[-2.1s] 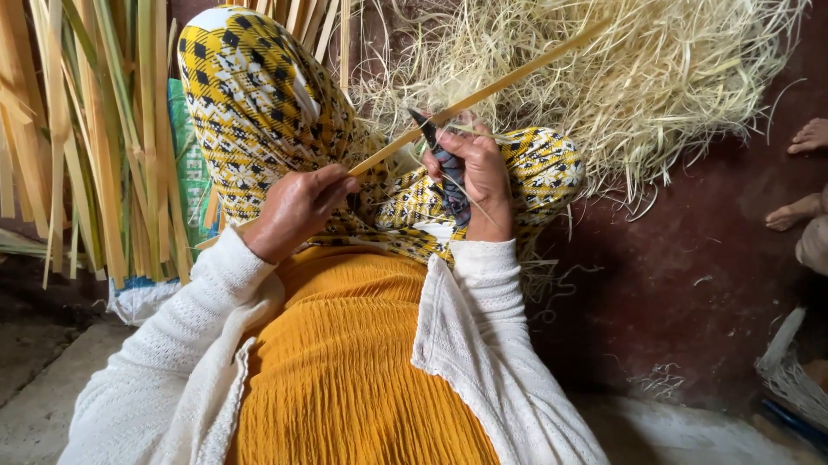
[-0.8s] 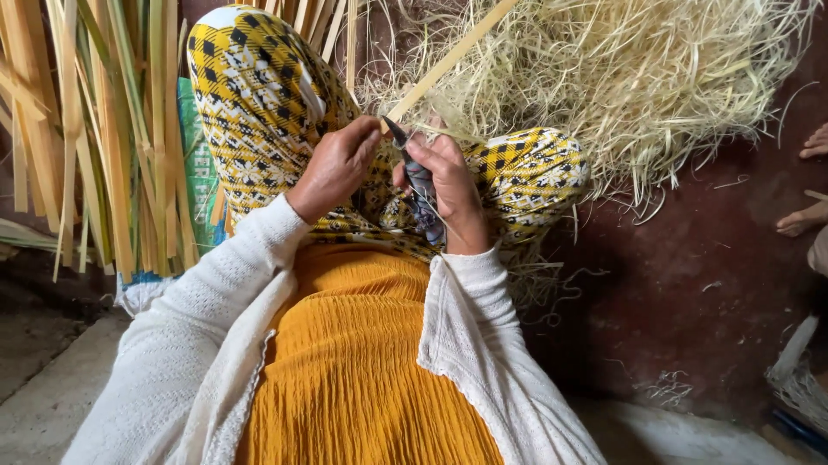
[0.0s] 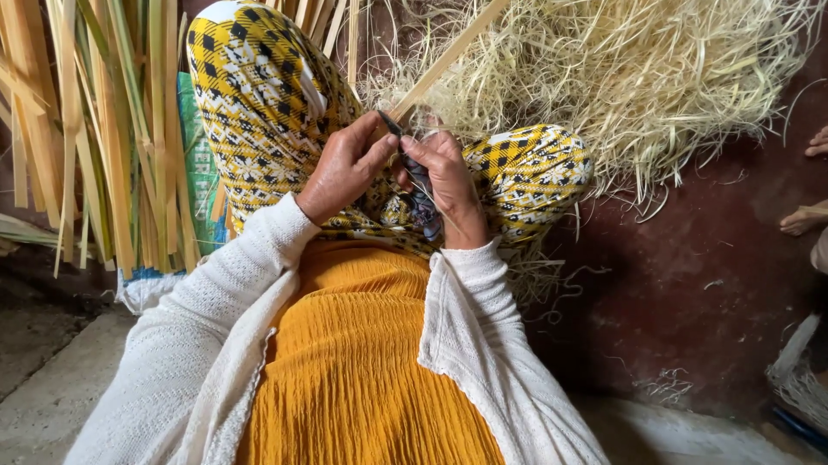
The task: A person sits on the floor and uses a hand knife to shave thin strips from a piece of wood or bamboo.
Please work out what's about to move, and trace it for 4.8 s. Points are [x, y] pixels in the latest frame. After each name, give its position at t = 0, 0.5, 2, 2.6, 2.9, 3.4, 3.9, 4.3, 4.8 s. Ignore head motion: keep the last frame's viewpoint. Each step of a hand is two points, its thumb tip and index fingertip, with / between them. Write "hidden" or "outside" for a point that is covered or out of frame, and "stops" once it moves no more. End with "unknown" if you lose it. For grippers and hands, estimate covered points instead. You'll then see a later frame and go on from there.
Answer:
knife with cloth-wrapped handle: [415, 174] [417, 173] [501, 125] [482, 160] [415, 172] [430, 163] [475, 139] [521, 114] [556, 107]
pale thin bamboo strip: [417, 93] [426, 94] [401, 144] [400, 97] [437, 88] [437, 97] [438, 116] [409, 143] [383, 165]
left hand: [397, 135]/[398, 141] [400, 138]/[397, 146] [340, 209]/[349, 206] [351, 166]/[350, 169] [391, 140]/[386, 138] [391, 150]/[393, 145] [378, 180]/[387, 178] [351, 205]/[355, 197] [333, 216]/[338, 207]
right hand: [407, 138]/[412, 158] [413, 139]/[410, 152] [517, 87]/[516, 59] [484, 105]/[468, 128] [405, 134]/[412, 151] [418, 129]/[429, 145] [478, 101]/[480, 120] [526, 74]/[513, 61] [575, 55]/[570, 29]

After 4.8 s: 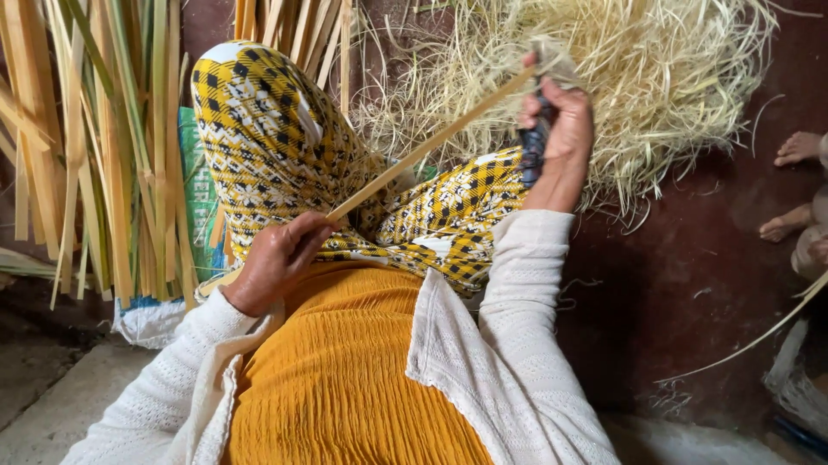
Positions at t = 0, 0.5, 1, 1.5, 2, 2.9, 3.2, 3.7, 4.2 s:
knife with cloth-wrapped handle: [537, 123] [555, 111] [571, 87] [568, 89] [539, 91] [518, 94] [517, 92] [452, 137] [428, 172]
pale thin bamboo strip: [375, 185] [223, 102] [242, 75] hidden hidden [128, 102] stops
tan thin bamboo strip: hidden hidden hidden hidden hidden hidden outside [322, 26] [441, 88]
left hand: [329, 236]/[334, 226] [221, 168]/[240, 162] [249, 141]/[249, 132] [152, 147]/[148, 143] [150, 134]/[131, 120] [254, 67]/[245, 66] [241, 60]/[241, 57] [314, 87]/[319, 70] [396, 131]/[402, 142]
right hand: [551, 75]/[544, 51] [564, 69]/[565, 80] [584, 44]/[587, 41] [579, 42]/[602, 45] [536, 49]/[546, 8] [518, 49]/[509, 52] [524, 47]/[512, 56] [451, 95]/[429, 93] [427, 144]/[413, 139]

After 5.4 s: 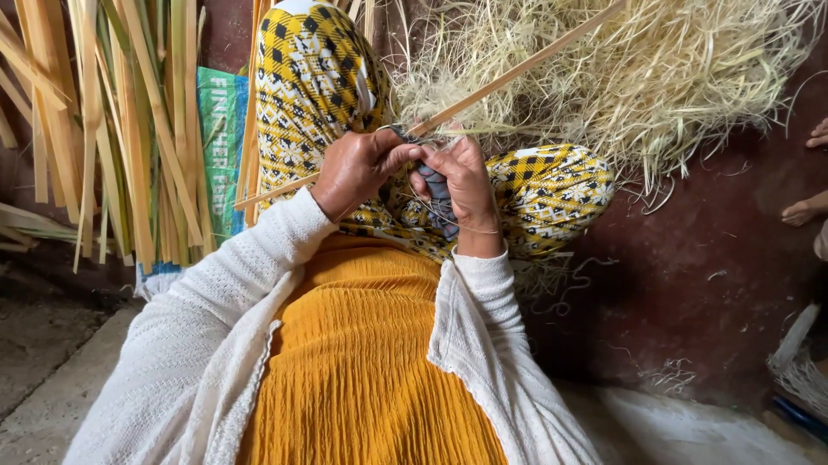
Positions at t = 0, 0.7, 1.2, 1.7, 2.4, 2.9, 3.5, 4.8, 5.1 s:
knife with cloth-wrapped handle: [433, 181] [487, 150] [595, 137] [448, 175] [437, 181] [440, 178] [524, 138] [439, 176] [438, 174]
tan thin bamboo strip: [433, 121] [413, 142] [372, 153] [455, 95] [448, 109] [443, 114] [396, 160] [450, 101] [449, 103]
left hand: [422, 145]/[399, 161] [399, 165]/[371, 190] [348, 174]/[332, 206] [423, 155]/[421, 148] [428, 148]/[407, 157] [429, 143]/[398, 167] [372, 182]/[340, 212] [435, 135]/[414, 154] [436, 136]/[414, 155]
right hand: [426, 150]/[417, 159] [485, 118]/[491, 115] [627, 90]/[649, 62] [443, 148]/[451, 117] [430, 147]/[442, 107] [436, 147]/[442, 129] [537, 105]/[547, 66] [434, 139]/[437, 111] [433, 138]/[434, 127]

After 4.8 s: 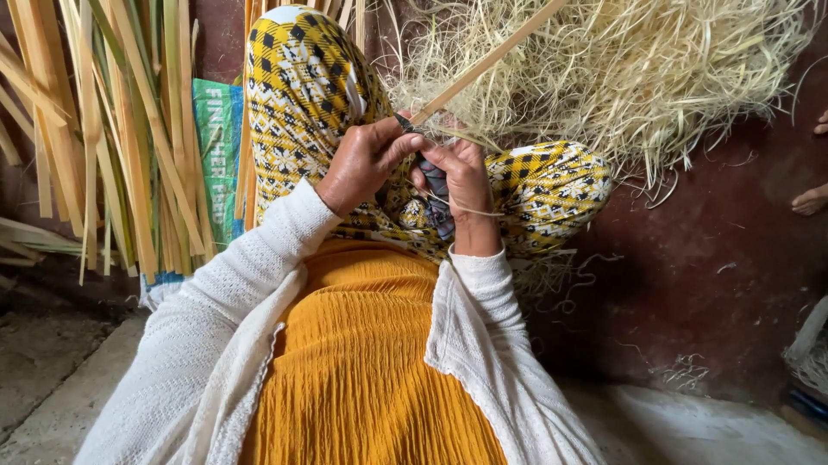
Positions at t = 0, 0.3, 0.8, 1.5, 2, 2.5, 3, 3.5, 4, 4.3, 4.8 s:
knife with cloth-wrapped handle: [432, 177] [431, 175] [485, 154] [423, 180] [475, 154] [589, 149] [466, 174] [425, 183] [419, 186] [420, 187] [449, 168]
tan thin bamboo strip: [437, 102] [437, 104] [430, 135] [443, 103] [431, 127] [413, 136] [436, 86] [450, 106] [439, 112] [438, 113] [426, 130]
left hand: [425, 136]/[405, 157] [426, 137]/[405, 157] [412, 161]/[391, 184] [386, 139]/[385, 164] [382, 164]/[378, 183] [341, 181]/[339, 198] [388, 131]/[389, 146] [409, 161]/[411, 160] [411, 148]/[398, 155] [415, 147]/[395, 163] [401, 159]/[371, 183]
right hand: [425, 141]/[427, 113] [424, 140]/[424, 129] [489, 106]/[486, 109] [410, 148]/[411, 171] [475, 118]/[474, 100] [623, 102]/[620, 104] [467, 130]/[458, 153] [412, 151]/[410, 165] [414, 149]/[405, 165] [414, 147]/[409, 140] [452, 129]/[447, 122]

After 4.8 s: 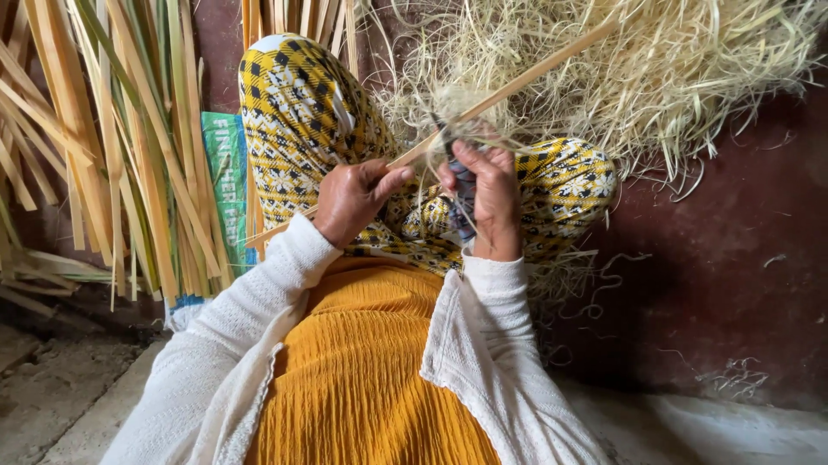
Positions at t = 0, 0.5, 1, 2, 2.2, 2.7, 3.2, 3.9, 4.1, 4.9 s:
knife with cloth-wrapped handle: [459, 174] [533, 154] [546, 168] [571, 197] [575, 209] [465, 119] [464, 138] [463, 170] [450, 175] [453, 175]
tan thin bamboo strip: [433, 139] [391, 181] [381, 85] [478, 43] [470, 34] [446, 7] [457, 15] [490, 54] [486, 74] [462, 105]
left hand: [411, 170]/[385, 196] [375, 203]/[349, 222] [354, 173]/[350, 183] [426, 94]/[419, 105] [505, 20]/outside [415, 67]/[425, 70] [398, 101]/[412, 94] [425, 129]/[430, 117] [432, 151]/[437, 128] [446, 137]/[431, 150]
right hand: [459, 136]/[453, 129] [545, 94]/[533, 104] [546, 95]/[518, 74] [567, 157]/[585, 112] [571, 180]/[574, 145] [466, 121]/[467, 132] unknown

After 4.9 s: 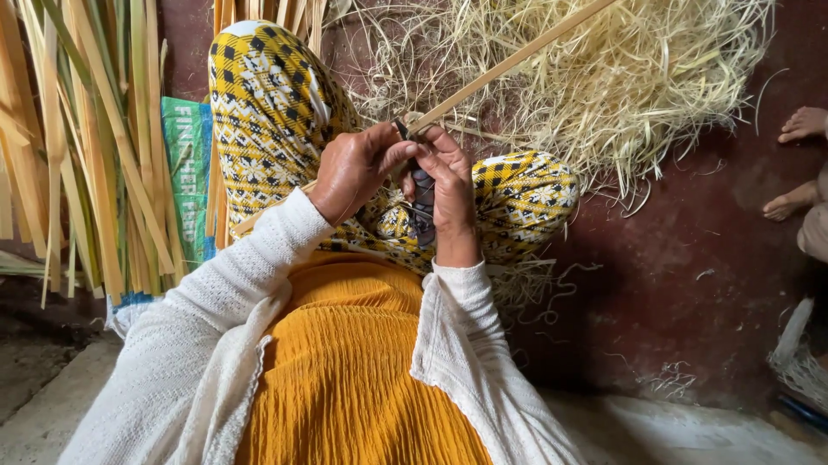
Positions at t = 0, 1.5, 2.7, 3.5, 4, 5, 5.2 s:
knife with cloth-wrapped handle: [420, 183] [421, 191] [488, 161] [417, 191] [419, 193] [495, 154] [512, 153]
tan thin bamboo strip: [433, 115] [391, 145] [350, 186] [436, 104] [437, 124] [383, 181] [362, 192]
left hand: [416, 146]/[400, 158] [377, 154]/[374, 154] [337, 196]/[331, 197] [382, 155]/[384, 150] [384, 166]/[390, 161] [348, 208]/[355, 204] [335, 214]/[343, 209]
right hand: [422, 146]/[414, 136] [416, 153]/[418, 126] [492, 126]/[493, 114] [407, 155]/[415, 126] [407, 160]/[406, 143] [498, 122]/[499, 100] [519, 112]/[517, 93]

